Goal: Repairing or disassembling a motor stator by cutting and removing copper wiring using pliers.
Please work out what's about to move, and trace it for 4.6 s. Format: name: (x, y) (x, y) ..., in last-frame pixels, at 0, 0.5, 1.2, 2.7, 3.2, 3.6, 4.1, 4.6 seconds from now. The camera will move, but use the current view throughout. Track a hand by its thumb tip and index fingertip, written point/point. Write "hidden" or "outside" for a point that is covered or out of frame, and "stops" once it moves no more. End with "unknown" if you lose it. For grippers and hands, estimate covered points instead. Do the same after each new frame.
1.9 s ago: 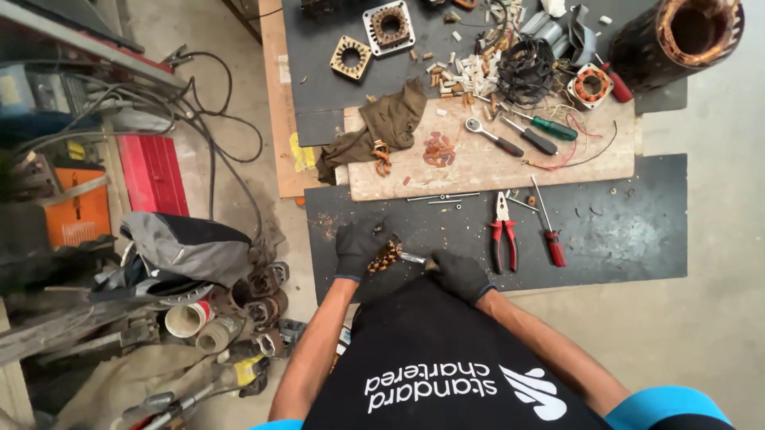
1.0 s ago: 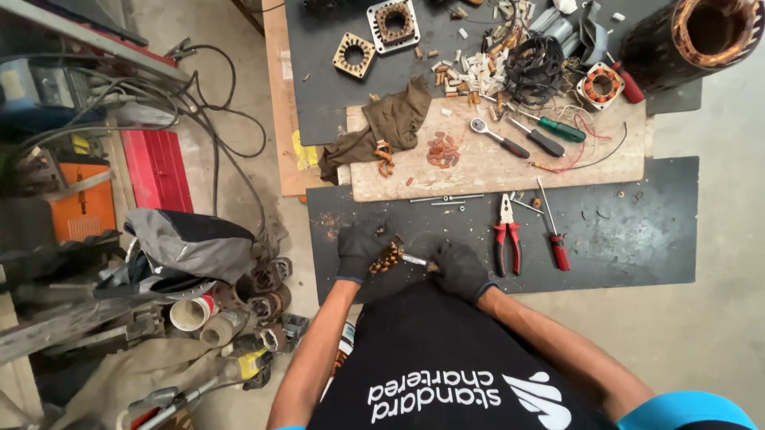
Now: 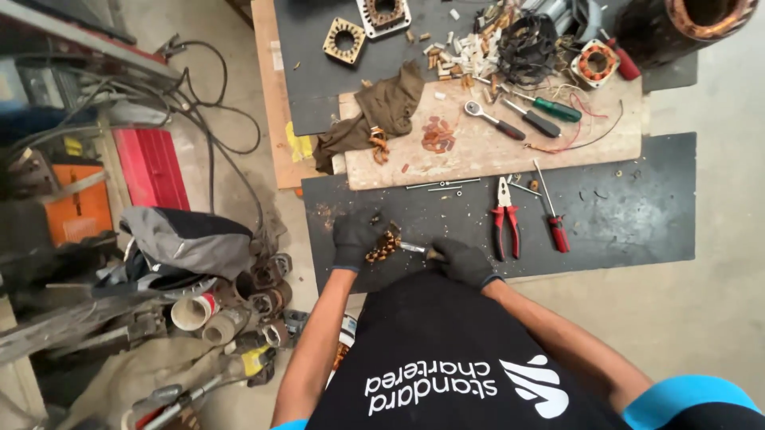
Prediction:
round copper-wound stator with shaft: (381, 245) (382, 242) (380, 241) (383, 257) (384, 280) (374, 286) (378, 281) (387, 268)
black-handled diagonal cutters: (428, 252) (425, 244) (426, 248) (440, 260) (448, 272) (462, 265) (466, 261) (467, 260)
left hand: (385, 214)/(381, 213) (391, 205)/(385, 208) (387, 211)/(381, 210) (378, 221)/(373, 230) (363, 245)/(366, 261) (337, 255)/(351, 270) (354, 239)/(361, 266) (366, 222)/(374, 241)
right hand: (430, 263)/(434, 241) (428, 264)/(433, 243) (428, 260)/(433, 238) (448, 277)/(445, 253) (455, 288)/(450, 266) (460, 281)/(464, 264) (478, 292)/(464, 274) (481, 278)/(461, 254)

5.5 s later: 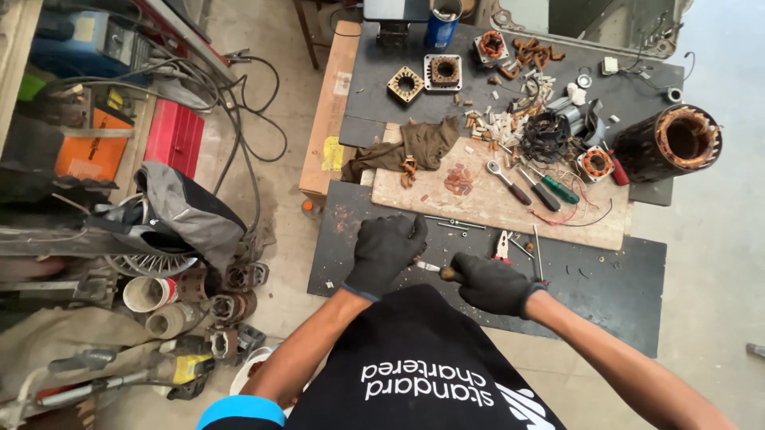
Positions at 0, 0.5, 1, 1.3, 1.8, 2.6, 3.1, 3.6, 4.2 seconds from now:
round copper-wound stator with shaft: (414, 254) (376, 254) (375, 255) (376, 249) (367, 232) (365, 257) (385, 264) (391, 258) (422, 236)
black-handled diagonal cutters: (446, 272) (417, 274) (413, 280) (413, 281) (410, 298) (446, 261) (439, 281) (439, 267) hidden
left hand: (423, 219)/(407, 236) (387, 220)/(379, 232) (386, 219)/(380, 232) (387, 217)/(377, 229) (373, 193)/(366, 215) (350, 211)/(356, 221) (370, 210)/(383, 230) (376, 215)/(374, 235) (400, 208)/(404, 214)
right hand: (463, 292)/(460, 275) (413, 286)/(419, 264) (412, 289)/(413, 269) (412, 287)/(421, 269) (408, 292)/(419, 275) (430, 278)/(437, 271) (435, 306)/(436, 283) (439, 272)/(449, 256) (434, 246)/(436, 232)

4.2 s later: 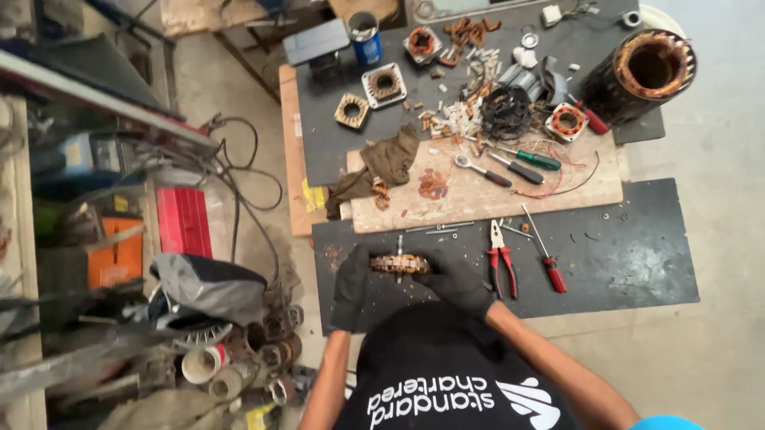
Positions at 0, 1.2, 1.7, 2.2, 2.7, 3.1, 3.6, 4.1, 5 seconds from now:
round copper-wound stator with shaft: (399, 264) (416, 293) (416, 298) (412, 300) (412, 303) (422, 298) stops
red-handled combination pliers: (500, 256) (496, 253) (501, 277) (452, 362) (442, 355) (447, 347) (450, 354) (445, 353) (441, 355)
left hand: (369, 245)/(380, 245) (410, 283)/(406, 286) (403, 302)/(407, 285) (414, 301)/(409, 276) (418, 298)/(414, 280) (431, 306)/(423, 281) (423, 297)/(423, 284) (421, 292)/(425, 280) (420, 293)/(433, 276)
right hand: (412, 271)/(411, 256) (486, 273)/(501, 271) (497, 285)/(497, 285) (465, 395)/(450, 377) (439, 385)/(440, 366) (435, 373)/(444, 360) (440, 372)/(438, 365) (438, 387)/(433, 367) (448, 378)/(431, 361)

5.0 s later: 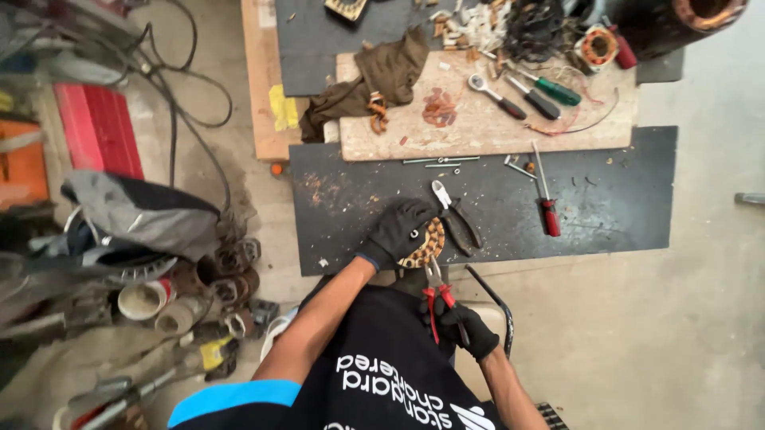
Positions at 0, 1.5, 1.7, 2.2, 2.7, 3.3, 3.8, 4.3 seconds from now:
round copper-wound stator with shaft: (423, 240) (434, 246) (433, 249) (430, 247) (404, 263) (409, 268) (403, 265) (400, 265)
red-handled combination pliers: (438, 295) (446, 292) (445, 295) (446, 294) (424, 302) (421, 298) (427, 295) (417, 302)
left hand: (422, 231)/(438, 214) (438, 241)/(448, 216) (440, 241)/(449, 217) (432, 241)/(443, 217) (404, 256)/(411, 235) (407, 262)/(416, 245) (396, 262)/(413, 234) (390, 264)/(413, 236)
right hand: (446, 319)/(426, 300) (433, 302)/(452, 287) (434, 303)/(450, 289) (435, 305)/(448, 296) (414, 311)/(427, 301) (412, 309)/(429, 297) (422, 299)/(442, 289) (407, 307)/(427, 302)

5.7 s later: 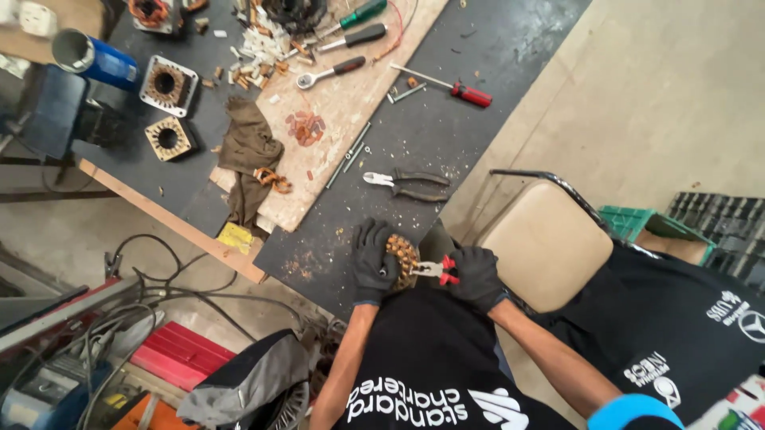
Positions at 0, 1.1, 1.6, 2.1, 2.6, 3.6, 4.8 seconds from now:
round copper-wound stator with shaft: (399, 262) (405, 259) (403, 252) (404, 253) (399, 257) (353, 366) (356, 377)
red-handled combination pliers: (446, 271) (445, 279) (444, 284) (449, 283) (465, 274) (448, 380) (445, 394)
left hand: (390, 258)/(392, 230) (395, 258)/(398, 227) (391, 251)/(394, 223) (392, 251)/(394, 223) (384, 250)/(385, 223) (325, 364)/(340, 313) (327, 375)/(336, 327)
right hand: (444, 280)/(454, 259) (443, 280)/(453, 264) (450, 297)/(457, 281) (451, 299)/(446, 294) (462, 290)/(456, 278) (459, 418)/(432, 353) outside/(427, 373)

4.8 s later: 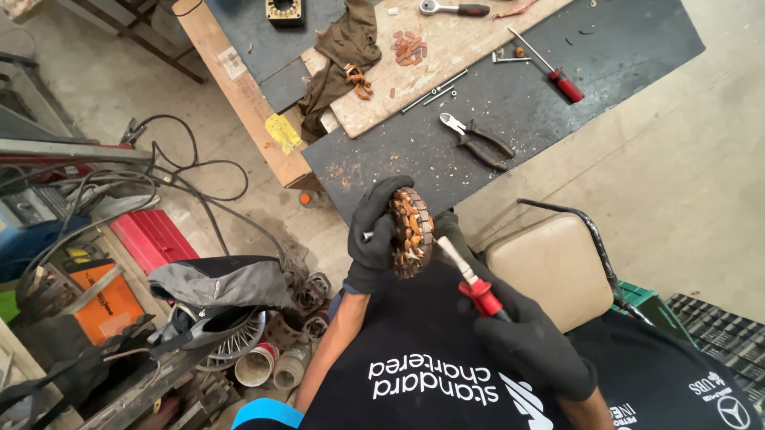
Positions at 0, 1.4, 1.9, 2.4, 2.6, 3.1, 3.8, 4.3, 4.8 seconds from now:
round copper-wound stator with shaft: (410, 233) (404, 230) (416, 247) (415, 254) (417, 261) (412, 273) (435, 279) (427, 266) (445, 208)
red-handled combination pliers: (478, 291) (493, 269) (479, 276) (496, 275) (500, 272) (491, 284) (512, 279) (516, 274) (514, 258)
left hand: (389, 215)/(409, 183) (401, 217)/(419, 177) (406, 237)/(425, 195) (393, 237)/(412, 200) (396, 243)/(415, 204) (387, 257)/(406, 216) (410, 264)/(430, 221) (407, 246)/(426, 210) (425, 202)/(453, 163)
right hand: (479, 325)/(462, 273) (486, 300)/(482, 268) (476, 312)/(474, 275) (514, 297)/(496, 277) (520, 282)/(503, 270) (503, 300)/(491, 279) (520, 276)/(533, 275) (533, 290)/(515, 273) (544, 296)/(510, 293)

